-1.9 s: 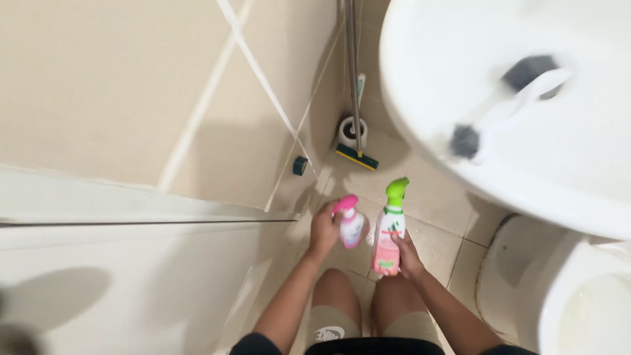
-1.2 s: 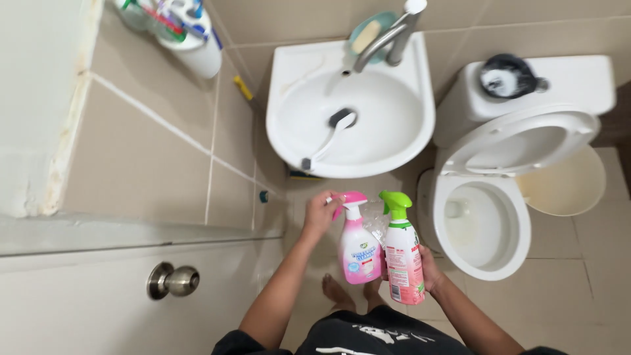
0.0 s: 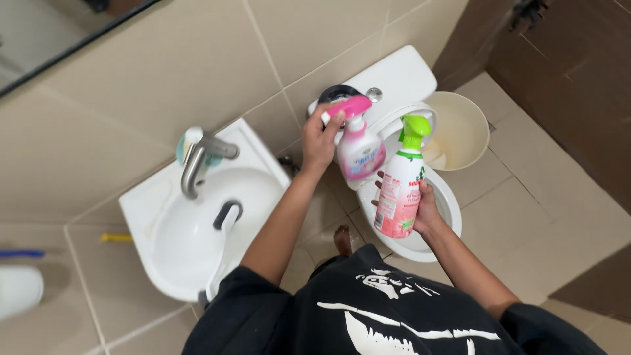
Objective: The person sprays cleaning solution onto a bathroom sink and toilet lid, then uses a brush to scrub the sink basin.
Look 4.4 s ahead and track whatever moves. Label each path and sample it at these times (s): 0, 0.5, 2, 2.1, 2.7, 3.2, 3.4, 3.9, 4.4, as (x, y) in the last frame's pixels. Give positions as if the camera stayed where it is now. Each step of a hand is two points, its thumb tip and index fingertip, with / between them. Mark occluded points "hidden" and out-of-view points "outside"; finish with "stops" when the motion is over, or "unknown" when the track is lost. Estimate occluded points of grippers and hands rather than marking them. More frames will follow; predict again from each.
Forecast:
spray bottle with pink trigger: (359, 146) (415, 94) (404, 62) stops
spray bottle with green trigger: (401, 185) (452, 169) (361, 169) (340, 181) (246, 225) (214, 229) (193, 222) (196, 210) (219, 211)
left hand: (342, 112)/(342, 107) (438, 53)/(435, 42) (360, 149)/(355, 133) (334, 160)/(334, 147) (238, 206)/(248, 195) (201, 220)/(211, 206) (180, 214)/(184, 202) (167, 204)/(171, 199) (187, 204)/(201, 197)
right hand: (424, 184)/(390, 169) (477, 170)/(438, 162) (377, 128)/(377, 116) (343, 121)/(339, 111) (235, 164)/(230, 171) (195, 192)/(192, 196) (202, 190)/(202, 192) (214, 232)/(202, 198) (226, 233)/(227, 199)

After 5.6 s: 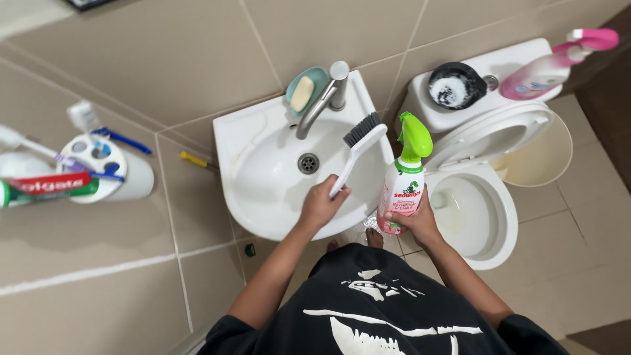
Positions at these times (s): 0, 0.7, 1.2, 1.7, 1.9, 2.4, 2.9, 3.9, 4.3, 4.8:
spray bottle with green trigger: (403, 183) (449, 145) (429, 130) (421, 130) (417, 130) (430, 121) (435, 127) (429, 120) (425, 121) (424, 119)
white double-ended scrub brush: (352, 159) (354, 99) (367, 93) (385, 137) (392, 146) (402, 148) (407, 150) (403, 146) stops
metal faucet lever handle: (339, 71) (339, 71) (356, 70) (353, 47) stops
left hand: (349, 188)/(341, 186) (357, 116)/(345, 103) (371, 110)/(346, 91) (385, 160)/(378, 141) (393, 166)/(394, 161) (316, 116)/(327, 115) (350, 97)/(358, 92) (310, 118)/(314, 125) (311, 126)/(314, 130) (311, 184)/(315, 193)
right hand: (387, 214)/(405, 180) (444, 178)/(437, 153) (431, 165)/(419, 140) (437, 150)/(394, 129) (435, 147)/(393, 136) (443, 137)/(409, 125) (445, 146)/(413, 131) (443, 136)/(411, 124) (440, 135)/(406, 124) (438, 134)/(405, 124)

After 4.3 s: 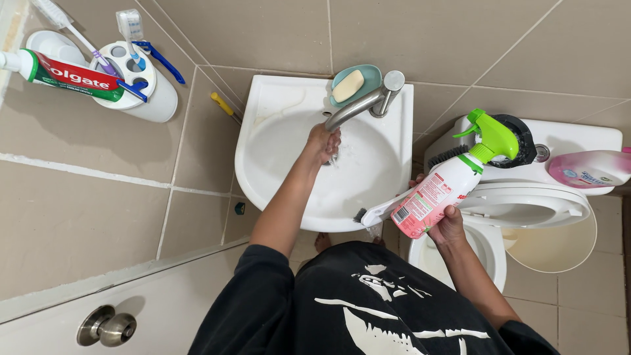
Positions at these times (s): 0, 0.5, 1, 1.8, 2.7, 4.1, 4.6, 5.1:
spray bottle with green trigger: (444, 185) (444, 183) (438, 182) (435, 184) (442, 188) (428, 196) (433, 204) (454, 228)
white double-ended scrub brush: (404, 195) (404, 195) (399, 194) (396, 196) (401, 191) (427, 166) (393, 197) (412, 218)
metal faucet lever handle: (393, 82) (393, 82) (393, 82) (393, 82) (393, 82) (393, 82) (442, 109) (451, 107)
left hand: (335, 126)/(336, 131) (308, 179)/(308, 189) (334, 105)/(341, 115) (276, 144)/(276, 116) (355, 131)/(352, 134) (423, 163)/(412, 134) (438, 134)/(443, 93) (401, 164)/(410, 161)
right hand: (449, 209)/(425, 177) (448, 208)/(423, 177) (441, 208)/(419, 177) (439, 210)/(414, 177) (445, 214)/(421, 178) (426, 217)/(410, 188) (429, 232)/(414, 186) (451, 260)/(436, 207)

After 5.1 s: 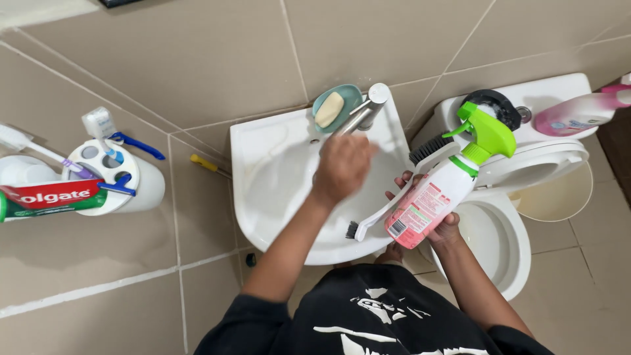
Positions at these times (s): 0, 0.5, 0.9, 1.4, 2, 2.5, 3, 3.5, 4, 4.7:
spray bottle with green trigger: (440, 189) (456, 185) (468, 194) (432, 198) (437, 203) (447, 208) (435, 226) (441, 226) (438, 228) (435, 218)
white double-ended scrub brush: (400, 195) (387, 182) (310, 173) (331, 172) (304, 206) (323, 204) (396, 184) (392, 186) (382, 191) (321, 245)
left hand: (371, 150)/(377, 144) (374, 203)/(375, 189) (316, 202)/(308, 190) (353, 198)/(342, 186) (310, 201)/(308, 196) (340, 201)/(338, 199) (425, 187)/(420, 176) (420, 184)/(417, 175) (406, 187)/(406, 179) (328, 231)/(332, 228)
right hand: (448, 219)/(417, 178) (458, 210)/(443, 183) (480, 205)/(459, 181) (441, 208)/(423, 173) (438, 205)/(420, 182) (450, 203)/(425, 181) (447, 212)/(414, 196) (446, 218)/(415, 192) (429, 220)/(398, 194) (409, 196)/(409, 188)

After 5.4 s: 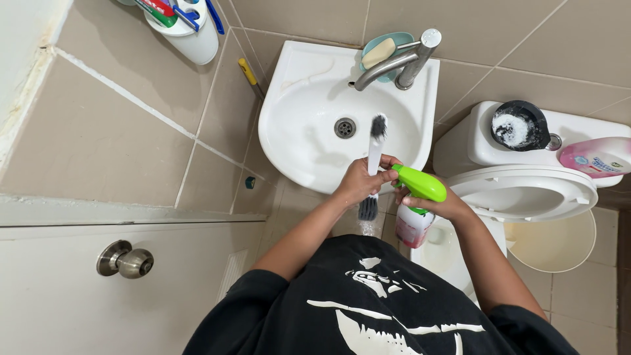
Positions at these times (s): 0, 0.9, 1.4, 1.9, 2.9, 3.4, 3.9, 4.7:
spray bottle with green trigger: (416, 212) (429, 215) (427, 212) (418, 201) (364, 213) (414, 223) (410, 193) (430, 231)
white double-ended scrub brush: (374, 168) (326, 183) (326, 190) (320, 192) (264, 213) (286, 208) (298, 202) (326, 195)
left hand: (396, 173)/(399, 168) (342, 177)/(344, 171) (341, 184)/(343, 182) (332, 185)/(334, 185) (273, 202)/(278, 200) (297, 200)/(301, 199) (310, 194)/(312, 194) (339, 190)/(340, 188)
right hand: (403, 203)/(395, 182) (415, 188)/(420, 185) (412, 181)/(418, 180) (405, 174)/(410, 164) (329, 196)/(333, 187) (381, 198)/(384, 190) (381, 163)/(386, 162) (400, 205)/(403, 197)

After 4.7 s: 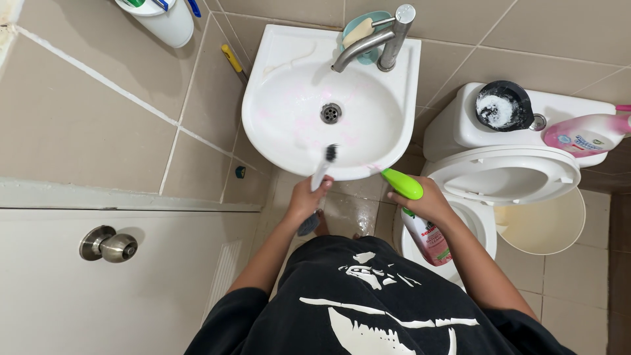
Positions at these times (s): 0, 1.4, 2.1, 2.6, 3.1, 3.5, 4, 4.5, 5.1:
spray bottle with green trigger: (421, 222) (415, 170) (308, 130) (286, 100) (323, 122) (308, 130) (302, 185) (302, 171) (264, 137)
white double-ended scrub brush: (317, 187) (304, 183) (228, 164) (223, 161) (218, 156) (232, 150) (311, 147) (340, 132) (364, 143)
left hand: (330, 181)/(331, 180) (318, 177)/(321, 172) (235, 153)/(240, 158) (230, 153)/(235, 158) (225, 145)/(232, 151) (235, 141)/(239, 139) (310, 145)/(316, 137) (319, 167)/(312, 110) (284, 92)/(287, 88)
right hand: (390, 196)/(395, 187) (393, 133)/(397, 129) (286, 79)/(296, 84) (265, 56)/(271, 54) (298, 75)/(313, 80) (287, 79)/(303, 88) (309, 140)/(312, 132) (301, 137)/(321, 121) (357, 141)/(356, 127)

